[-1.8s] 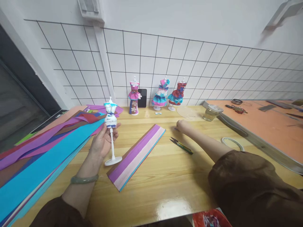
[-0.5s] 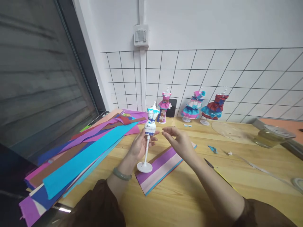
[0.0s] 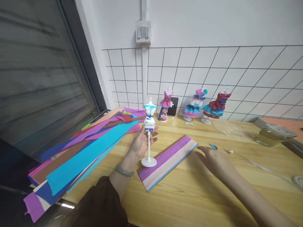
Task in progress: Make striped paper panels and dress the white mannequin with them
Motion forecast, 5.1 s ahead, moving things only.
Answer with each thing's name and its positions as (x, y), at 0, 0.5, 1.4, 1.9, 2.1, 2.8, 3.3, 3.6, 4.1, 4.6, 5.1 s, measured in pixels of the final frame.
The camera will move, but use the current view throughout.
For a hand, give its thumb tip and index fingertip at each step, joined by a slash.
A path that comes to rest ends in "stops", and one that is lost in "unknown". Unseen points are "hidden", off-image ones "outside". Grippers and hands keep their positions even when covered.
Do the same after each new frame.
white mini mannequin on a stand: (149, 127) (151, 128) (157, 133) (158, 133) (159, 133) (160, 133) (160, 134) (156, 132) (165, 138) (169, 144) (176, 137)
yellow and black thread snips: hidden hidden (166, 128) (167, 126) (167, 126) (167, 126) (172, 128) (182, 135) (225, 169) (262, 180) (262, 180)
small dark blue paper strip: (150, 117) (150, 118) (157, 122) (158, 123) (159, 123) (160, 123) (162, 124) (158, 122) (167, 128) (171, 132) (176, 126)
left hand: (144, 126)/(153, 125) (146, 127)/(154, 127) (154, 132)/(157, 131) (156, 133)/(159, 132) (157, 133)/(159, 133) (159, 134)/(160, 133) (159, 133)/(160, 133) (154, 131)/(157, 131) (162, 136)/(166, 138) (165, 140)/(170, 138) (169, 132)/(167, 123)

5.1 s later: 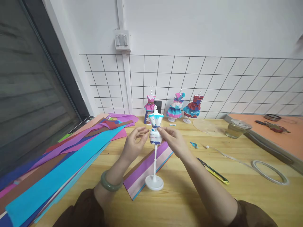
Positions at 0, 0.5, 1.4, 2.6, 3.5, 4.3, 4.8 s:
white mini mannequin on a stand: (155, 140) (161, 132) (161, 135) (162, 132) stops
small dark blue paper strip: (155, 129) (160, 125) (162, 126) (164, 122) (166, 124) stops
left hand: (149, 135)/(148, 127) (158, 129)/(159, 127) (158, 126)/(159, 125) (156, 122)/(157, 122) (169, 137)/(161, 124) (168, 134)/(165, 129) (169, 135)/(166, 129)
right hand: (159, 128)/(155, 134) (161, 129)/(161, 131) (162, 127)/(161, 130) (168, 124)/(162, 125) (170, 126)/(168, 132) (171, 126)/(167, 129) (173, 127)/(169, 130)

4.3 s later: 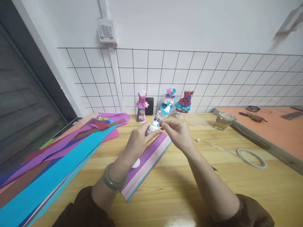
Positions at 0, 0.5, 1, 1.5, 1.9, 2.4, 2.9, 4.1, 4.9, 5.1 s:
white mini mannequin on a stand: (152, 129) (154, 130) (155, 131) (154, 130) (155, 130) (152, 133) (153, 132) (150, 133) (148, 134) (147, 134)
left hand: (160, 132)/(157, 127) (161, 133)/(158, 128) (155, 124)/(161, 129) (157, 126)/(161, 125) (151, 122)/(160, 124) (145, 120)/(161, 132) (146, 120)/(161, 126) (143, 119)/(157, 129) (138, 120)/(159, 131) (135, 120)/(154, 137)
right hand: (163, 124)/(159, 127) (165, 124)/(161, 128) (165, 124)/(161, 126) (161, 121)/(162, 123) (165, 120)/(164, 122) (167, 119)/(165, 121) (163, 121)/(162, 124) (161, 123)/(162, 128) (167, 118)/(170, 119) (169, 118)/(173, 119)

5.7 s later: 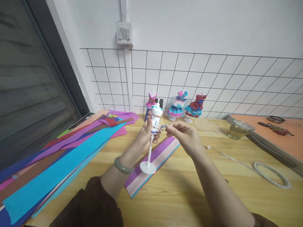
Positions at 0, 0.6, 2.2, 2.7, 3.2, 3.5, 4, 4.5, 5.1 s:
white mini mannequin on a stand: (154, 131) (156, 127) (147, 121) (156, 130) (159, 133) (159, 133) (170, 123) (163, 118) (162, 120)
yellow and black thread snips: (227, 181) (227, 181) (227, 181) (227, 181) (227, 181) (227, 181) (227, 181) (212, 168) (204, 161)
small dark blue paper strip: (163, 127) (166, 127) hidden hidden (196, 144) stops
left hand: (151, 118)/(161, 122) (165, 127)/(152, 114) (151, 115)/(153, 113) (151, 116)/(166, 123) (155, 119)/(172, 125) (149, 116)/(169, 123) (169, 134)/(165, 134) (162, 124)/(164, 128) (164, 126)/(165, 128)

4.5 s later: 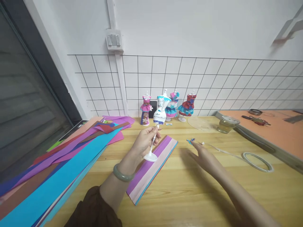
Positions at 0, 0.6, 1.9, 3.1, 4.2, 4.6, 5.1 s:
white mini mannequin on a stand: (159, 120) (159, 122) (170, 133) (163, 138) (166, 137) (169, 143) (161, 136)
yellow and black thread snips: (206, 162) (201, 158) (202, 116) (184, 129) (188, 127) (194, 123) (184, 140)
left hand: (159, 126)/(161, 129) (161, 128)/(162, 130) (174, 140)/(171, 133) (167, 136)/(162, 128) (171, 137)/(167, 128) (174, 143)/(170, 132) (166, 133)/(159, 126)
right hand: (189, 151)/(189, 143) (203, 156)/(198, 154) (183, 119)/(180, 122) (176, 122)/(173, 130) (178, 121)/(181, 135) (183, 117)/(183, 128) (181, 140)/(181, 143)

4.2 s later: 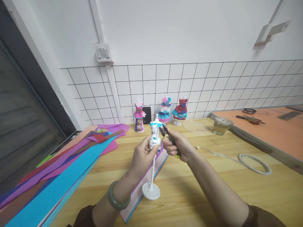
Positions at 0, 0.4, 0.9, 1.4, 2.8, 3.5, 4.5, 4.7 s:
white mini mannequin on a stand: (155, 146) (159, 151) (150, 145) (152, 147) (151, 144) (152, 145) (149, 142) (150, 142)
yellow and black thread snips: (169, 136) (174, 132) (173, 148) (184, 165) stops
left hand: (159, 145)/(157, 135) (164, 152)/(161, 140) (155, 141)/(149, 134) (158, 144)/(152, 135) (157, 145)/(155, 135) (157, 145)/(156, 136) (152, 142)/(151, 131) (153, 143)/(152, 131)
right hand: (166, 128)/(170, 142) (170, 124)/(171, 136) (172, 147)/(173, 150) (179, 149)/(178, 148) (164, 129)/(164, 131) (163, 130)/(163, 133) (167, 127)/(165, 126) (165, 128)/(162, 128)

